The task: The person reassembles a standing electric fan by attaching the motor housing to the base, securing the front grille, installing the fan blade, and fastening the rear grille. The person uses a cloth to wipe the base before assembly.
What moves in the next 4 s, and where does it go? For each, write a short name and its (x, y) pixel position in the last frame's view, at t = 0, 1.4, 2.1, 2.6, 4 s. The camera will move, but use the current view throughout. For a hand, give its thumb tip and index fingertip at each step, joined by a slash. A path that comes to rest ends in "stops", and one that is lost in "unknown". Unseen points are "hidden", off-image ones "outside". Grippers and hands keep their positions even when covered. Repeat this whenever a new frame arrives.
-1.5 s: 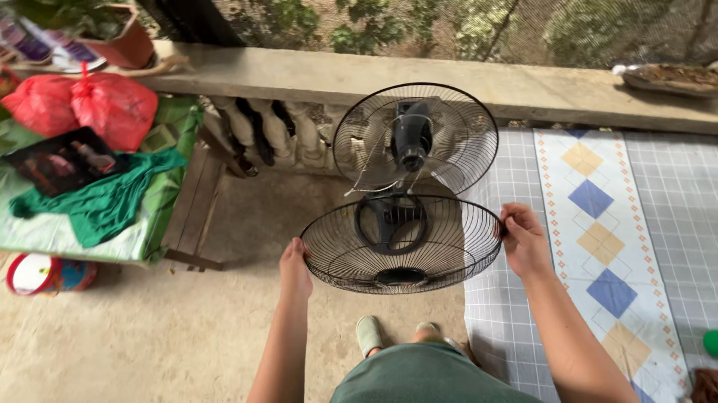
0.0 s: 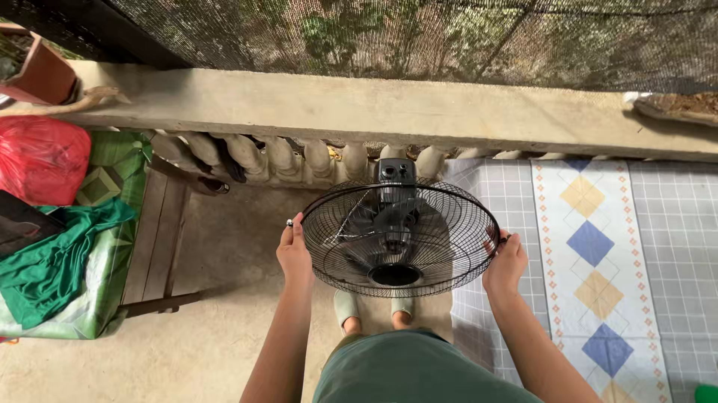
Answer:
left hand: (296, 222)/(302, 215) (302, 226)/(298, 217) (304, 229)/(302, 220) (292, 225)/(304, 221) (316, 242)/(340, 242)
right hand: (517, 235)/(498, 229) (466, 257)/(495, 223) (472, 260)/(495, 219) (464, 257)/(493, 213) (461, 267)/(490, 227)

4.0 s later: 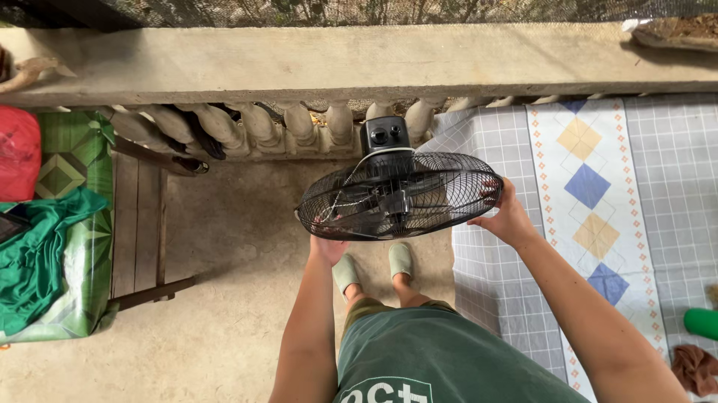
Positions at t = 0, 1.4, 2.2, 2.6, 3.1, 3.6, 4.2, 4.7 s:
black wire front fan grille: (401, 210) (399, 184) (406, 197) (427, 195) (417, 209) (404, 214) (405, 241) (405, 241)
black standing fan: (390, 174) (394, 158) (400, 162) (425, 155) (410, 175) (399, 176) (400, 199) (400, 199)
left hand: (315, 215)/(340, 213) (314, 221)/(333, 213) (441, 195)/(440, 139) (438, 200)/(441, 150) (383, 189)/(363, 149) (317, 193)/(310, 184) (336, 224)/(319, 199) (303, 217)/(303, 208)
right hand: (469, 222)/(495, 178) (474, 209)/(500, 159) (442, 204)/(431, 205) (446, 206)/(433, 204) (496, 202)/(486, 195) (488, 178)/(474, 174) (491, 200)/(488, 182) (508, 198)/(501, 185)

